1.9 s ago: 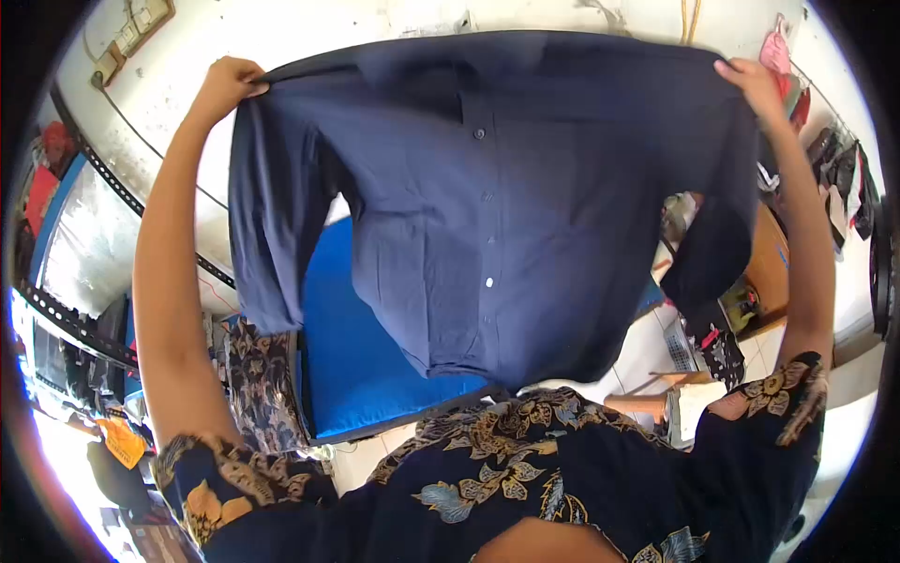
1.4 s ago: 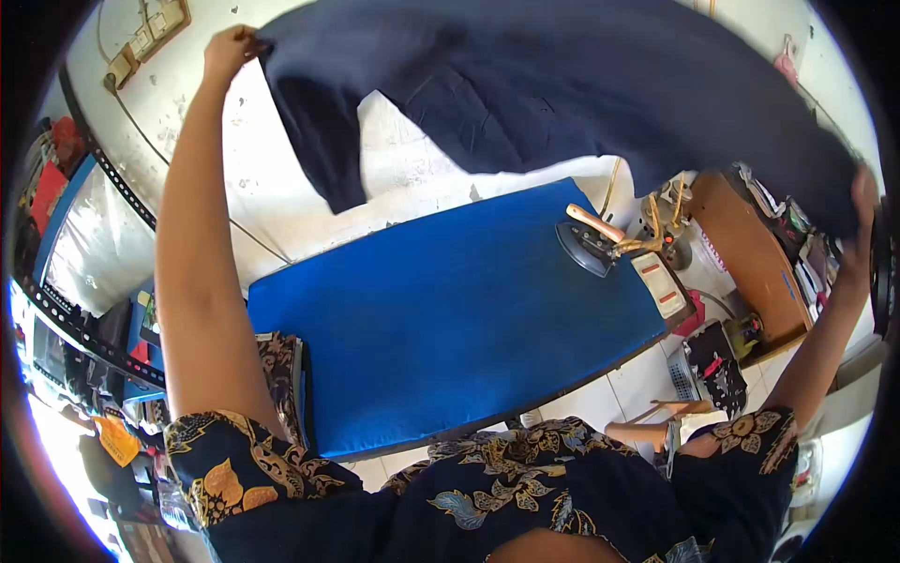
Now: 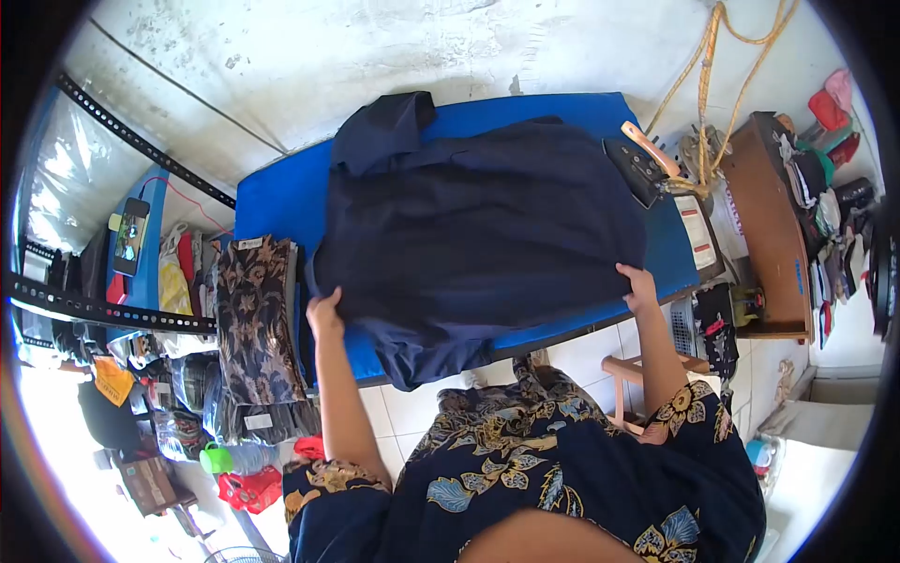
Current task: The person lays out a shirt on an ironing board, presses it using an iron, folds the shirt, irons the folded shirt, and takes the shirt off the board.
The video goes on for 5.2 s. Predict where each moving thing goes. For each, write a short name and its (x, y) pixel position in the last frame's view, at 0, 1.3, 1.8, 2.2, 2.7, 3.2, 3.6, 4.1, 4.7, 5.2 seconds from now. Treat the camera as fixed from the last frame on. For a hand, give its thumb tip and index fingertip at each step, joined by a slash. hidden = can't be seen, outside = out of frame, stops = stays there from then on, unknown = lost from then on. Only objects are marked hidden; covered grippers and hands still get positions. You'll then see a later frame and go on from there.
navy long-sleeved shirt: (478, 236) (465, 201) (453, 207) (454, 215) (475, 227) (480, 244) (492, 235) (504, 226) (510, 233) (511, 232)
left hand: (340, 287)/(337, 287) (335, 211)/(321, 214) (322, 224)/(311, 230) (316, 248)/(312, 252) (394, 275)/(384, 251) (358, 351)/(356, 364) (379, 288)/(365, 276) (425, 256)/(424, 253) stops
right hand: (616, 264)/(615, 264) (534, 137)/(535, 122) (534, 142)/(535, 120) (537, 141)/(537, 118) (580, 213)/(579, 189) (639, 258)/(648, 257) (634, 220)/(643, 213) (624, 201)/(627, 201) (605, 199)/(613, 197) (612, 202)/(615, 198)

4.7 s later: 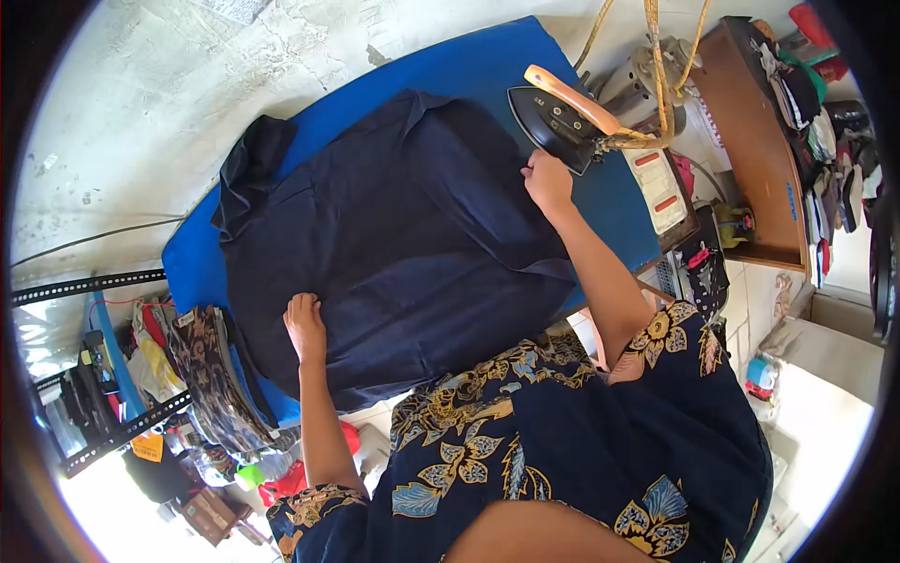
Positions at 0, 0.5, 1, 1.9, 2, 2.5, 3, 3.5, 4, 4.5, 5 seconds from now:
navy long-sleeved shirt: (397, 253) (397, 253) (394, 256) (365, 235) (369, 243) (330, 245) (354, 285) (315, 291) (342, 284) (361, 246) (373, 249)
black steam iron with wooden handle: (557, 122) (557, 122) (557, 122) (534, 96) (494, 123) (335, 173) (309, 239) (244, 283) (314, 203) (421, 101) (537, 73)
left hand: (317, 303)/(314, 299) (317, 303)/(315, 299) (317, 304)/(315, 300) (283, 191)/(281, 182) (277, 185)/(279, 180) (225, 212)/(222, 211) (230, 294)/(230, 301) (233, 353)/(232, 361) (278, 377)/(274, 384) (271, 330)/(253, 319) (282, 329)/(262, 322)
right hand: (521, 170)/(534, 163) (531, 173)/(535, 165) (562, 170)/(558, 154) (530, 78)/(543, 83) (495, 103)/(499, 89) (331, 148)/(329, 137) (298, 221)/(290, 212) (234, 274)/(237, 270) (307, 193)/(307, 183) (427, 88)/(429, 82) (546, 59)/(553, 52)

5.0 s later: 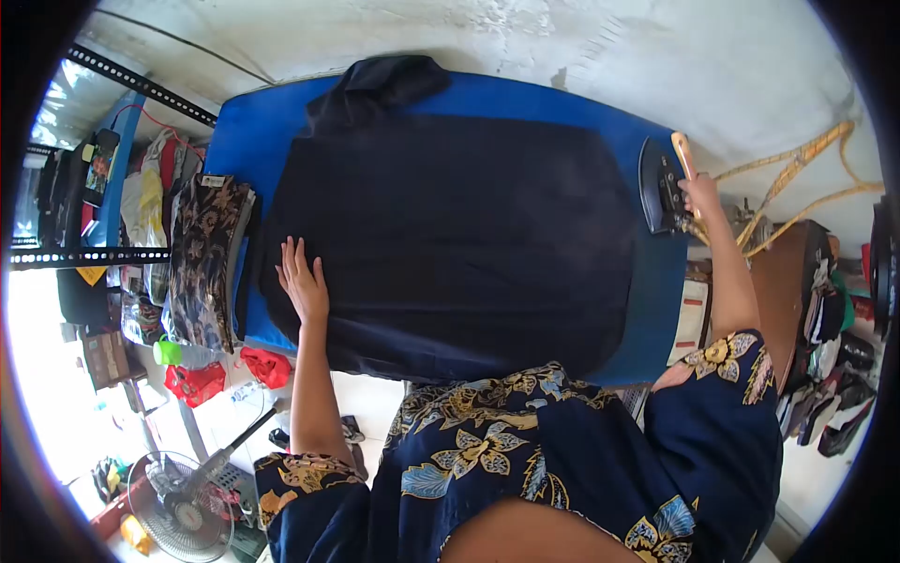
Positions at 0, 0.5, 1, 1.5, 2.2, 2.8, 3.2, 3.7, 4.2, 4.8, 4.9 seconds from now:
navy long-sleeved shirt: (450, 239) (455, 244) (431, 244) (418, 231) (429, 259) (404, 273) (405, 281) (432, 284) (476, 257) (456, 247) (456, 245)
black steam iron with wooden handle: (665, 186) (675, 188) (644, 216) (428, 315) (596, 333) (466, 334) (446, 355) (612, 309) (674, 244) stops
left hand: (316, 257)/(299, 237) (328, 281)/(302, 265) (293, 328)/(297, 334) (308, 341)/(298, 340) (391, 378)/(377, 377) (396, 383)/(387, 379) (380, 398)/(378, 398) (382, 346)/(376, 351) (429, 255)/(429, 238) (463, 295)/(454, 269) (450, 280)/(427, 247)
right hand: (680, 182)/(689, 181) (647, 227)/(660, 198) (658, 207)/(665, 210) (445, 316)/(458, 296) (614, 340)/(625, 313) (490, 338)/(494, 301) (468, 366)/(467, 333) (629, 311)/(634, 307) (659, 262)/(669, 258) (586, 303)/(600, 285) (595, 298)/(611, 279)

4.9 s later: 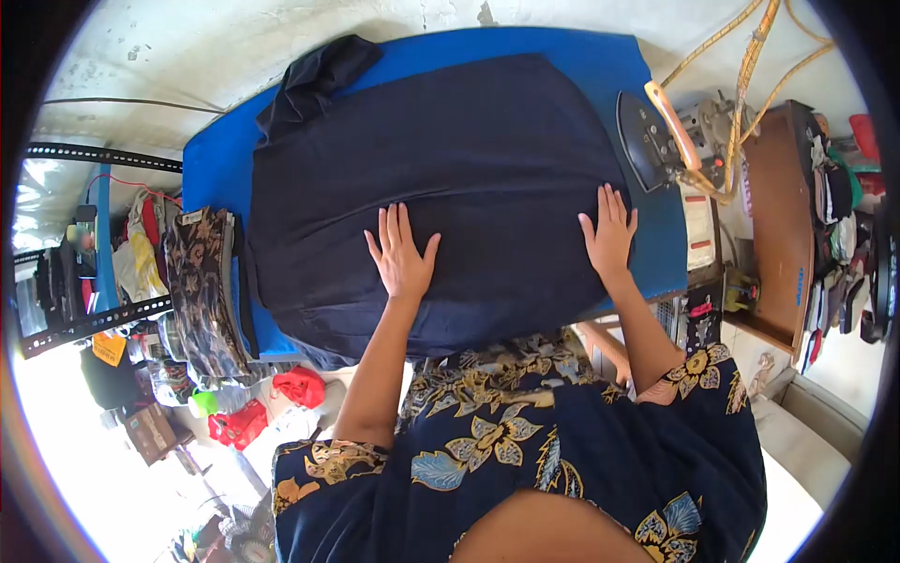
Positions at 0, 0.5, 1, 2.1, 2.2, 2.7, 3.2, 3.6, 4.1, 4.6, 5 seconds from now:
navy long-sleeved shirt: (429, 197) (428, 209) (425, 214) (391, 240) (397, 234) (419, 229) (425, 213) (439, 203) (428, 216) (415, 223) (360, 245)
black steam iron with wooden handle: (652, 138) (652, 138) (648, 127) (456, 240) (494, 233) (573, 285) (551, 287) (652, 135) (637, 99) stops
left hand: (434, 234)/(402, 207) (289, 259)/(261, 258) (463, 317)/(447, 288) (398, 369)/(409, 367) (399, 369)/(410, 365) (392, 376)/(400, 372) (323, 352)/(326, 354) (287, 339)/(289, 347) (281, 325)/(262, 337) (408, 397)/(398, 393) (271, 436)/(267, 434)
right hand: (588, 212)/(599, 188) (582, 179)/(597, 149) (660, 118)/(666, 125) (472, 231)/(469, 208) (515, 226)/(510, 203) (606, 287)/(590, 255) (581, 282)/(582, 262) (666, 127)/(671, 134) (581, 190)/(586, 154) (575, 308)/(573, 305) (579, 255)/(577, 249)

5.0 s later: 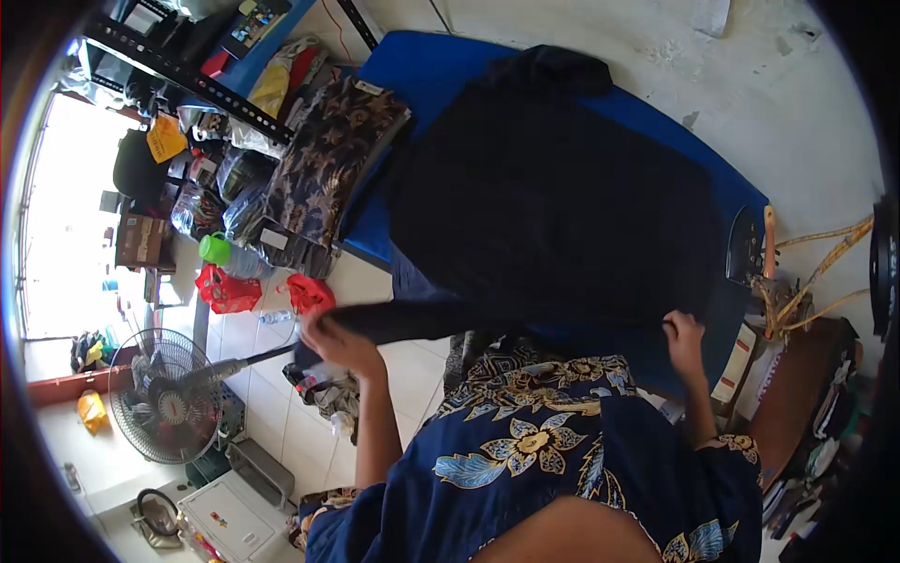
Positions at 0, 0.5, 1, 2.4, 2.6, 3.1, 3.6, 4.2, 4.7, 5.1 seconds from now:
navy long-sleeved shirt: (551, 211) (558, 189) (555, 190) (608, 197) (610, 199) (616, 216) (631, 209) (552, 186) (573, 196) (580, 197)
black steam iron with wooden handle: (750, 246) (750, 246) (750, 246) (750, 246) (750, 246) (750, 246) (751, 246) (669, 243) (669, 272) (745, 227)
left hand: (327, 312)/(325, 307) (416, 200)/(406, 189) (408, 208)/(398, 206) (603, 265)/(614, 230) (609, 273)/(623, 242) (682, 269)/(689, 255) (682, 293)/(692, 265) (479, 235)/(484, 203) (424, 215)/(427, 187) (431, 195)/(426, 172)
right hand: (665, 326)/(667, 320) (636, 320)/(653, 286) (648, 311)/(656, 287) (681, 271)/(700, 252) (750, 247)/(767, 234) (691, 320)/(698, 322) (748, 278)/(771, 272) (686, 247)/(698, 235) (681, 277)/(685, 275) (755, 218)/(765, 221)

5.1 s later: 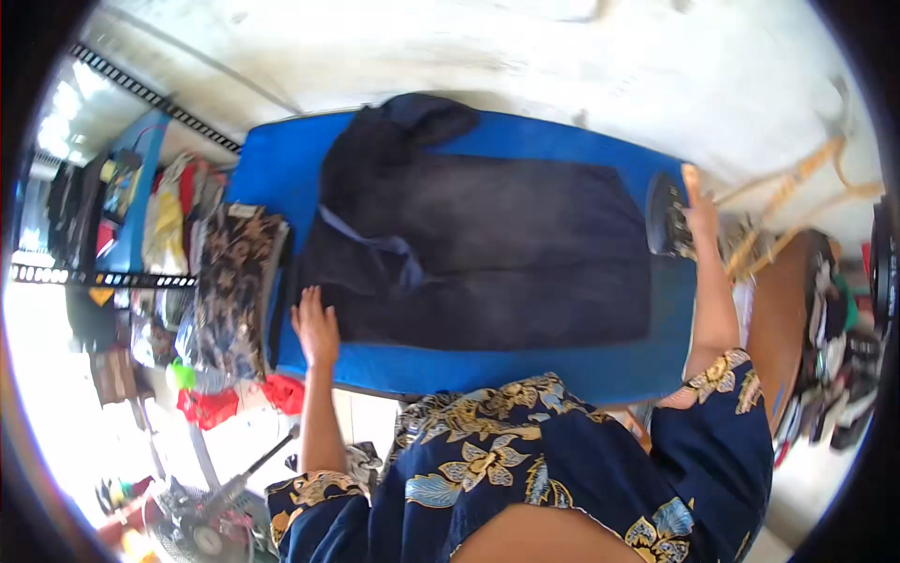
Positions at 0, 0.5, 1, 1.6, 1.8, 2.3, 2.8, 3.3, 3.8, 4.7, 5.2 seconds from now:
navy long-sleeved shirt: (478, 253) (418, 244) (385, 284) (462, 257) (459, 258) (448, 260) (484, 259) (481, 269) (451, 257) (474, 250) (460, 244)
left hand: (330, 309)/(318, 288) (349, 304)/(334, 282) (361, 324)/(359, 319) (324, 316)/(320, 320) (324, 319)/(318, 322) (321, 323)/(310, 323) (433, 271)/(426, 251) (416, 272)/(422, 266) (344, 337)/(337, 340) (366, 307)/(347, 282) (334, 186)/(326, 170)
right hand: (681, 200)/(693, 199) (361, 103)/(357, 99) outside (642, 282)/(644, 269) (604, 263)/(604, 253) (487, 237)/(489, 216) (625, 292)/(629, 283) (652, 352)/(653, 338) (419, 322)/(405, 294) (532, 291)/(549, 256) (602, 182)/(596, 171)

